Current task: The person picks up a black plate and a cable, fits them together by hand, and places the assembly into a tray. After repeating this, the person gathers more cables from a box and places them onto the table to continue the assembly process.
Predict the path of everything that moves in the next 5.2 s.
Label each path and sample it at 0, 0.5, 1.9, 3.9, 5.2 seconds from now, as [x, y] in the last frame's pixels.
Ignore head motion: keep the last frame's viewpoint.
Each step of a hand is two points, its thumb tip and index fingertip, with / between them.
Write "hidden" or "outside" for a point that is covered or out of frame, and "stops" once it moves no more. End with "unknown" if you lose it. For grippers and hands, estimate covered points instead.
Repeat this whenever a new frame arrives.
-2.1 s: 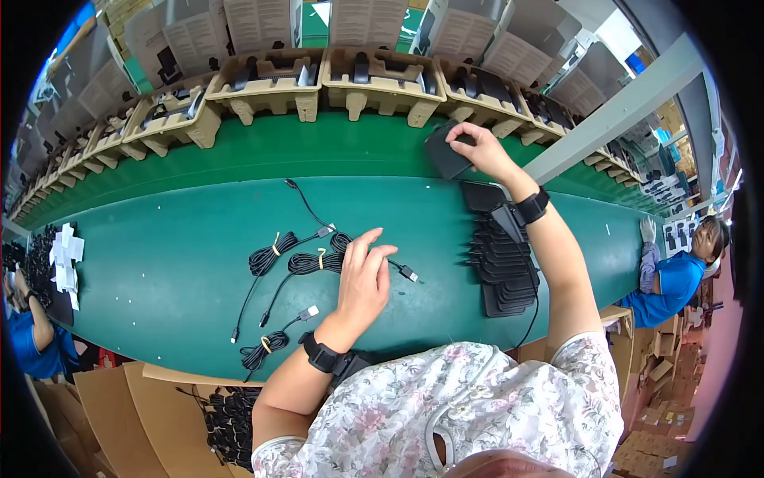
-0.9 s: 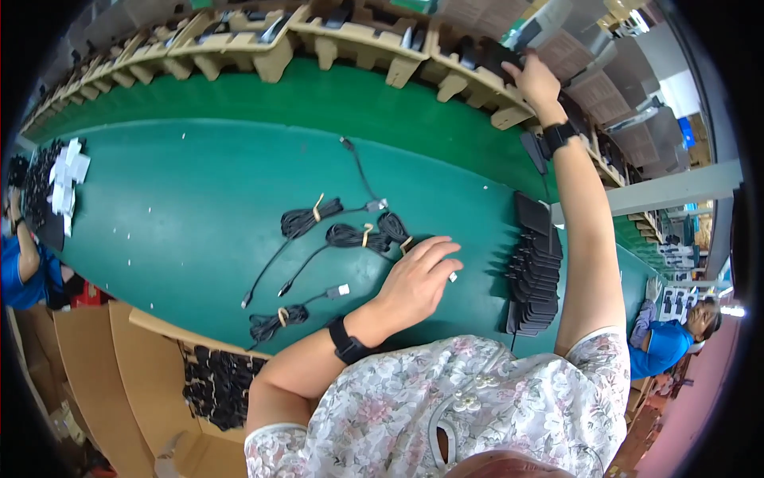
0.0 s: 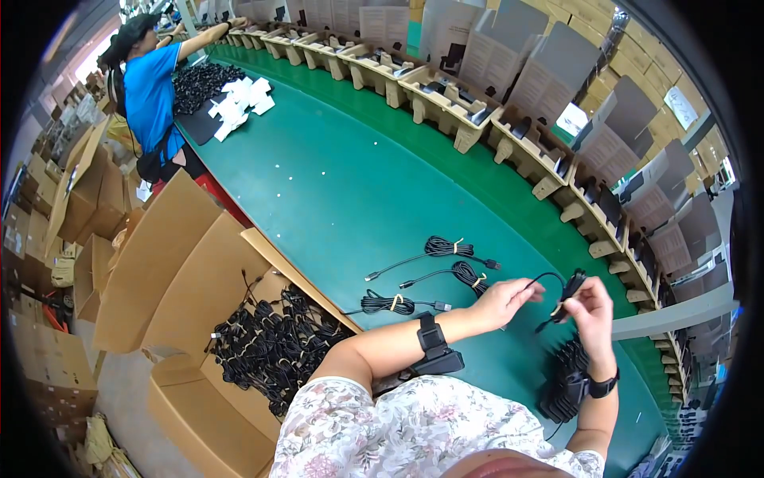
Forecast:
coiled black USB cable: [569, 296] [531, 327] [631, 225] hidden hidden
coiled black USB cable: [449, 247] [449, 247] [449, 247] [525, 229] [605, 203]
left hand: [535, 293]/[541, 283] [527, 315]/[529, 326] [493, 302]/[501, 290] [489, 246]/[491, 228] [500, 279]/[509, 283]
right hand: [563, 313]/[572, 291] [529, 336]/[532, 310] [631, 220]/[636, 223] [541, 243]/[541, 231] [609, 193]/[613, 193]

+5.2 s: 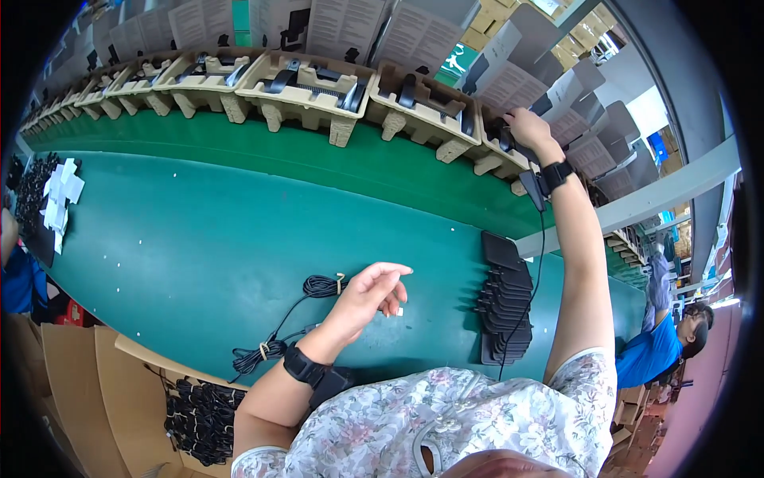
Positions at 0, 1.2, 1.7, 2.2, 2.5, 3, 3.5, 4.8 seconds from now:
black plate: [501, 251] [501, 251] [487, 239] [480, 241] [470, 152] [465, 92] stops
coiled black USB cable: [327, 286] [327, 286] [327, 286] [327, 286] [327, 286] [327, 286] [327, 286] [360, 289]
left hand: [397, 277]/[410, 275] [384, 278]/[390, 274] [382, 278]/[390, 273] [385, 280]/[392, 276] [383, 282]/[389, 276] [383, 289]/[390, 284] [401, 332]/[405, 330] [334, 283]/[349, 279]
right hand: [506, 118]/[510, 117] [489, 116]/[488, 106] [492, 245]/[493, 217] [482, 250]/[486, 221] [481, 151]/[494, 151] [473, 88]/[478, 98] [328, 244]/[321, 222] [375, 314]/[345, 294]

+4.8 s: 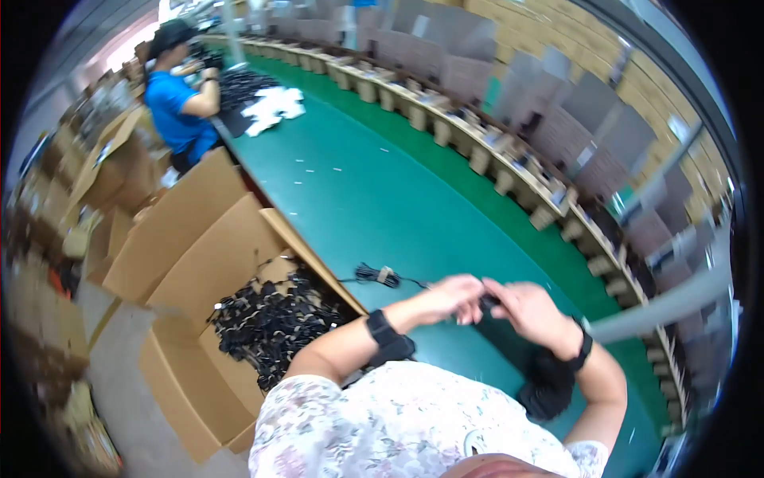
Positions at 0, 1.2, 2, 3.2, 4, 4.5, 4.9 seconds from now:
bunch of coiled black cables: [277, 325] [277, 325] [277, 325] [277, 325] [279, 307] [279, 308] [284, 299]
left hand: [481, 285]/[488, 292] [408, 299]/[416, 290] [418, 306]/[429, 295] [271, 337]/[257, 349] [310, 343]/[272, 343] [295, 330]/[286, 336] [274, 304]/[282, 305]
right hand: [495, 315]/[489, 287] [575, 189]/[575, 191] [603, 207]/[610, 215] [495, 242]/[491, 237] [490, 237]/[485, 232] [485, 233]/[481, 229] [481, 228]/[477, 224]

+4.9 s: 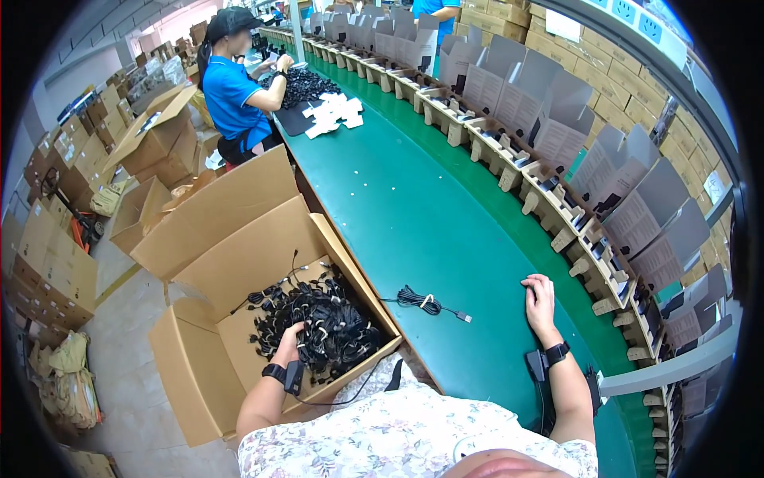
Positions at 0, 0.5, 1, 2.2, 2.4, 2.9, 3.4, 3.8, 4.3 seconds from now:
black plate: [586, 383] [586, 383] [586, 383] [586, 383] [586, 383] [586, 383] [586, 383] [568, 373] [581, 348]
coiled black USB cable: [420, 300] [420, 300] [420, 300] [420, 300] [420, 300] [420, 300] [420, 300] [420, 300] [400, 272]
bunch of coiled black cables: [320, 325] [310, 301] [283, 206] [416, 197] [404, 194] stops
left hand: [305, 324]/[313, 326] [277, 291]/[290, 287] [243, 187]/[262, 177] [403, 188]/[387, 179] [354, 178]/[340, 165] [352, 211]/[350, 200] [402, 272]/[412, 250] [418, 282]/[432, 271] [375, 268]/[379, 260]

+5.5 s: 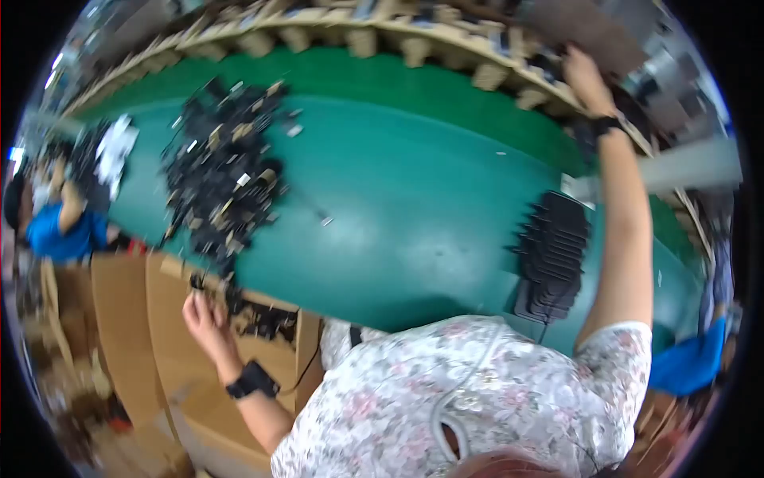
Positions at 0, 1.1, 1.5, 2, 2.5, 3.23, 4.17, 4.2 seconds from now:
coiled black USB cable: [205, 286] [206, 288] [208, 297] [138, 378] [365, 196] [458, 187] [558, 65] [558, 65]
large open cardboard box: [197, 347] [208, 364] [214, 355] [223, 335] [176, 322] stops
left hand: [195, 300]/[198, 297] [213, 278]/[213, 275] [216, 278]/[215, 273] [152, 342]/[142, 328] [343, 211]/[343, 177] [454, 172]/[465, 174] [415, 170]/[421, 164] [416, 170]/[422, 163]
right hand: [561, 53]/[556, 41] [303, 325]/[284, 319] [309, 351]/[307, 343] [319, 314]/[318, 306] [395, 209]/[394, 179] [479, 192]/[464, 163] [562, 59]/[560, 57] [562, 59]/[562, 58]

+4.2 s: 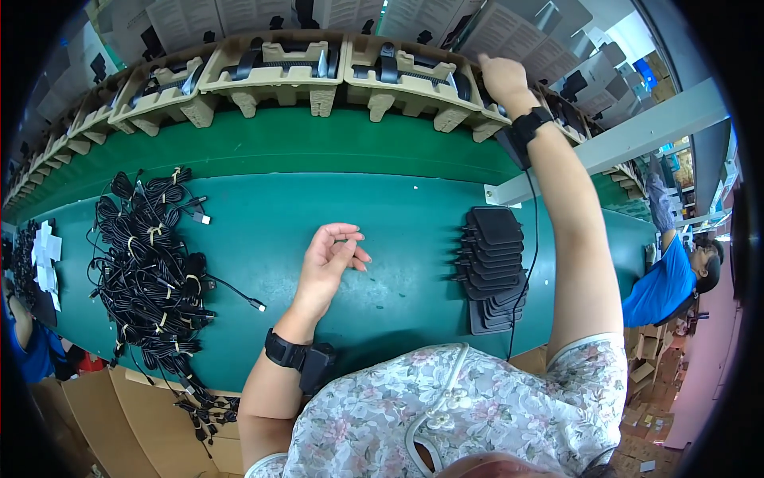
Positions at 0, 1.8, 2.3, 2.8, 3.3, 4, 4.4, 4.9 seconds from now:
black plate: [494, 223] [482, 218] [488, 73] [475, 67] [474, 70] hidden hidden hidden
coiled black USB cable: [170, 183] [170, 183] [170, 183] [170, 183] [170, 183] [170, 183] [215, 176] [309, 176]
right hand: [485, 72]/[484, 70] [481, 227]/[474, 193] [488, 64]/[495, 67] [482, 56]/[492, 67] [480, 64]/[492, 76] [184, 163]/[180, 150] [232, 181]/[238, 163] [329, 192]/[323, 156]

